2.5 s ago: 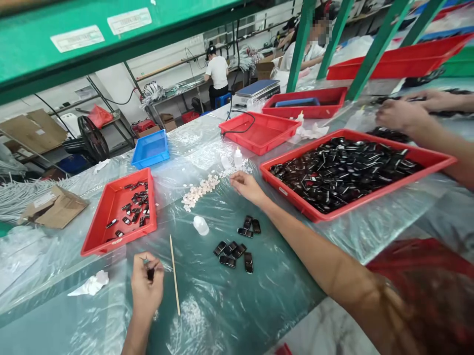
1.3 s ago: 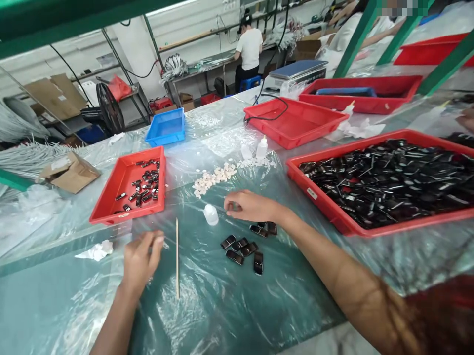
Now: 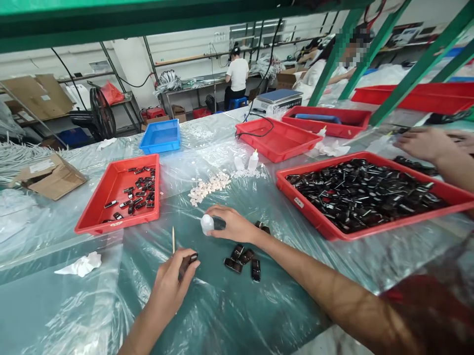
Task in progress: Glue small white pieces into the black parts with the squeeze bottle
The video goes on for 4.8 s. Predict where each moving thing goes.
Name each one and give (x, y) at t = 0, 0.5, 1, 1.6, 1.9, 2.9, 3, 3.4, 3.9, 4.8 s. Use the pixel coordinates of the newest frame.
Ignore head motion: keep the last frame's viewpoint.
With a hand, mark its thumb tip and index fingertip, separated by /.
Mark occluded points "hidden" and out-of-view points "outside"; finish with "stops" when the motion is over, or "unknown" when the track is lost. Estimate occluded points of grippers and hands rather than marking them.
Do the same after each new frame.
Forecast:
translucent squeeze bottle: (207, 225) (203, 238) (206, 241) (208, 244) (209, 245) (214, 219) (212, 223) (206, 240) (206, 248) (209, 219)
black plastic part: (190, 260) (174, 249) (173, 252) (178, 255) (179, 255) (180, 254) (180, 253) (170, 254) (174, 253) (179, 250)
left hand: (195, 260)/(197, 256) (176, 250)/(181, 244) (176, 251)/(182, 246) (177, 253)/(184, 248) (177, 253)/(186, 249) (183, 255)/(183, 249) (184, 256)/(181, 248) (174, 255)/(178, 251) (176, 254)/(182, 246) (178, 253)/(186, 245)
right hand: (209, 233)/(207, 221) (206, 246)/(199, 233) (210, 246)/(198, 237) (210, 248)/(199, 240) (213, 248)/(200, 243) (213, 226)/(212, 216) (212, 229)/(211, 219) (207, 248)/(203, 235) (209, 252)/(199, 244) (207, 229)/(208, 215)

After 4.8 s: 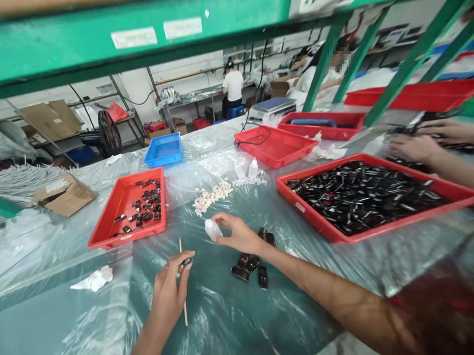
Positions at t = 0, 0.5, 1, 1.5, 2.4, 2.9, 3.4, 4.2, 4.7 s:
black plastic part: (186, 262) (182, 262) (187, 268) (199, 276) (194, 275) (183, 284) (187, 289) (193, 285) (198, 288)
small white piece: hidden hidden (216, 196) (202, 267) (196, 270) hidden hidden hidden hidden
small white piece: hidden hidden hidden hidden hidden hidden hidden (206, 270) (203, 283)
left hand: (184, 266)/(192, 257) (183, 263)/(191, 257) (187, 269)/(194, 263) (197, 279)/(207, 269) (200, 273)/(205, 275) (192, 270)/(187, 282) (195, 278)/(185, 282) (201, 287)/(194, 284) (204, 292)/(198, 286)

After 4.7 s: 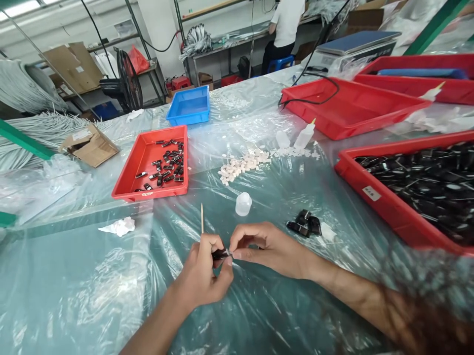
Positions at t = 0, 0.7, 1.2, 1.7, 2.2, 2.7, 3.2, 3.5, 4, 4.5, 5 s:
translucent squeeze bottle: (243, 204) (243, 204) (243, 204) (243, 204) (243, 204) (243, 204) (243, 204) (243, 204) (240, 229) (239, 235) (241, 239)
black plastic part: (220, 254) (230, 273) (210, 262) hidden hidden hidden hidden hidden hidden hidden hidden
black plastic part: (267, 251) (267, 251) (267, 251) (267, 251) (267, 251) (257, 271) (230, 255) (214, 242) (208, 234) (208, 236) (207, 237)
small white piece: (230, 253) (238, 273) hidden hidden hidden hidden hidden hidden hidden hidden hidden
left hand: (225, 259)/(220, 253) (238, 278)/(242, 277) (223, 259)/(217, 245) unknown
right hand: (229, 259)/(232, 257) (237, 275)/(240, 264) (255, 239)/(256, 235) (279, 165)/(281, 170) (280, 242)/(282, 239) (272, 267)/(267, 273) (259, 222)/(269, 223) (245, 218)/(243, 197) (241, 238)/(228, 223) (239, 245)/(227, 234) (241, 250)/(222, 239)

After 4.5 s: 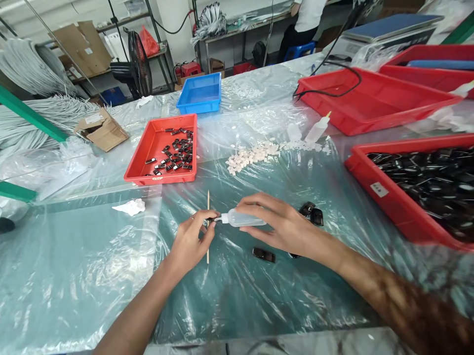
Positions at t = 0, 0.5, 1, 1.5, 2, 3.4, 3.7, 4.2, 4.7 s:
translucent squeeze bottle: (244, 218) (246, 221) (248, 225) (250, 221) (247, 212) (247, 220) (246, 205) (237, 207) (237, 207)
left hand: (212, 223)/(218, 219) (212, 223)/(218, 219) (213, 224)/(221, 223) (213, 223)/(217, 220) (214, 221)/(217, 211) (214, 225)/(214, 224) (213, 225)/(210, 224) (207, 219)/(207, 215) (213, 224)/(214, 220)
right hand: (244, 227)/(234, 215) (245, 231)/(229, 218) (251, 230)/(226, 223) (246, 225)/(236, 213) (242, 218)/(235, 206) (246, 228)/(234, 210) (242, 212)/(245, 198) (253, 166)/(251, 168) (237, 155)/(238, 147)

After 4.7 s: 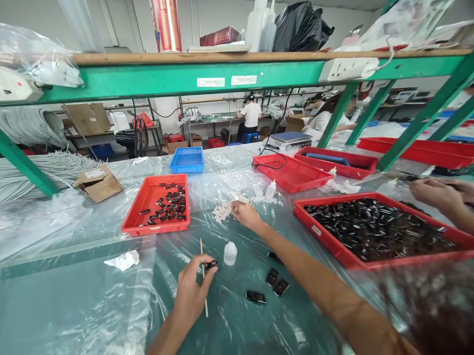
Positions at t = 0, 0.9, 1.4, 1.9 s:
black plastic part: (211, 264) (221, 275) (205, 262) (188, 273)
small white piece: (232, 207) (225, 272) (206, 260) hidden
left hand: (215, 268)/(216, 263) (226, 276)/(224, 279) (215, 265)/(209, 268) (203, 266)/(194, 271)
right hand: (226, 208)/(227, 202) (232, 277)/(226, 274) (245, 239)/(233, 235) (264, 205)/(268, 200)

